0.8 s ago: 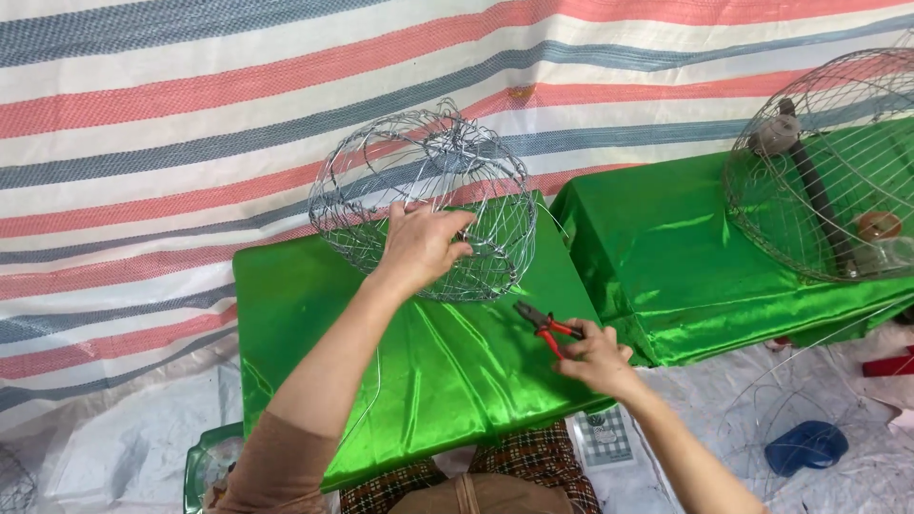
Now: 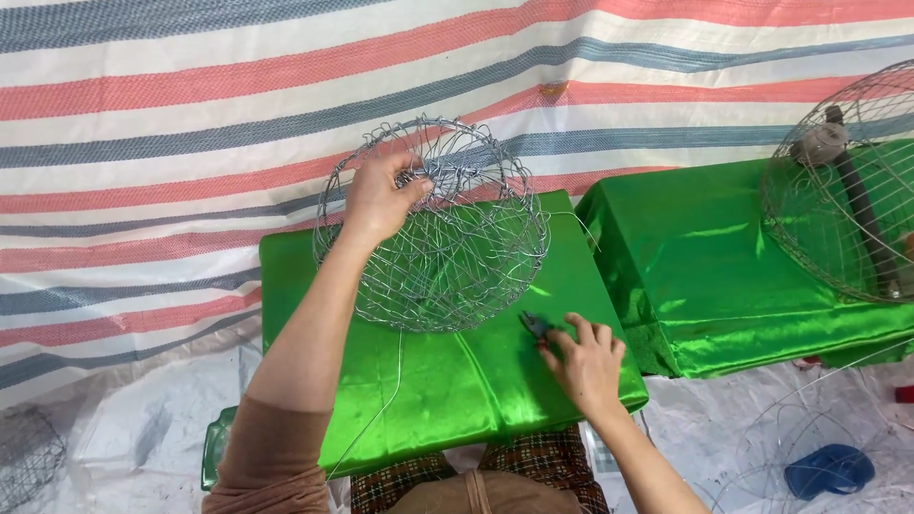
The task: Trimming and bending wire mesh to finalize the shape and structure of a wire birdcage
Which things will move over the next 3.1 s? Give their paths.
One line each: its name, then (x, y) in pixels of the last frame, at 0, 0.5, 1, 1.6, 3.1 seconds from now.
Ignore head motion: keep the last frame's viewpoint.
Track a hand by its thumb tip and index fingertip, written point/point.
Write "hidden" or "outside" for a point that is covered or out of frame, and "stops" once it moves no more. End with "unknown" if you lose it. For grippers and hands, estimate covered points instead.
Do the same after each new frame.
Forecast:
round silver wire birdcage: (431, 226) (433, 232) (433, 231) (436, 236) (424, 267)
red-handled pliers: (546, 336) (562, 352) stops
left hand: (426, 185)/(421, 164) (445, 199)/(436, 174) (448, 200)/(437, 175) (449, 218)/(441, 187) (415, 380)/(411, 370)
right hand: (548, 352)/(552, 339) (468, 237)/(471, 232) (471, 229)/(472, 235) (467, 248)/(472, 257) (479, 317)/(488, 310)

